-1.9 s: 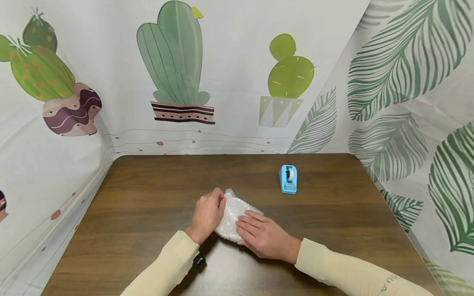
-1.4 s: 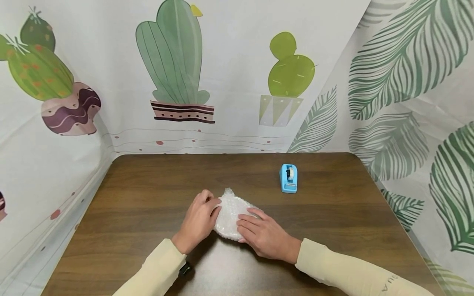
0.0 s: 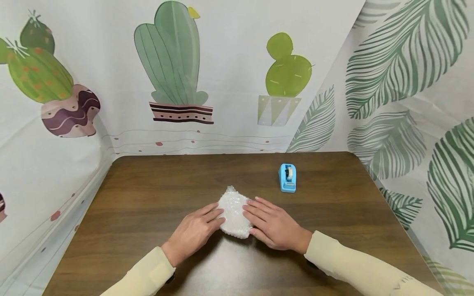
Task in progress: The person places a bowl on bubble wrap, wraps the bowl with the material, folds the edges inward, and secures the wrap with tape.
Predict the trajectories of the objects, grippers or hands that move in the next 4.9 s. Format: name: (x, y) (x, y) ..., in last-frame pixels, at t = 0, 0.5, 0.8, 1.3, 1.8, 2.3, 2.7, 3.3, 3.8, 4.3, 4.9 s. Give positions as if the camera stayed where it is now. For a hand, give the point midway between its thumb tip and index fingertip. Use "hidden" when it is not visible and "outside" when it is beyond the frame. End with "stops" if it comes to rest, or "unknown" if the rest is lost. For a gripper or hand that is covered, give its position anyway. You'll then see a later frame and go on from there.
right hand: (248, 222) (262, 203) (267, 198) (277, 189) (287, 183) (295, 178) (293, 181) (293, 181) (294, 180) (296, 186) (294, 196)

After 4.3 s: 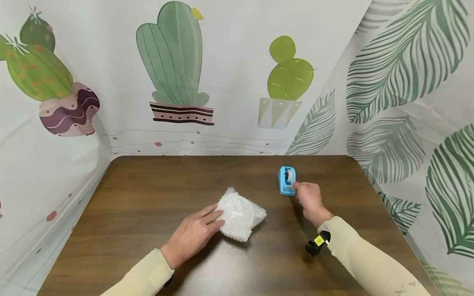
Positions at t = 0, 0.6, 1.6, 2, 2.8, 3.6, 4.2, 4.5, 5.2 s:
piece of clear tape: (291, 183) (290, 191) (288, 193) (287, 195) (244, 182) (222, 189) (224, 191) (225, 191) (226, 194)
left hand: (220, 226) (220, 226) (221, 225) (220, 226) (221, 225) (221, 225) (223, 227) (224, 220) (226, 201)
right hand: (296, 188) (293, 199) (292, 201) (292, 202) (248, 191) (229, 196) (232, 197) (232, 197) (236, 197)

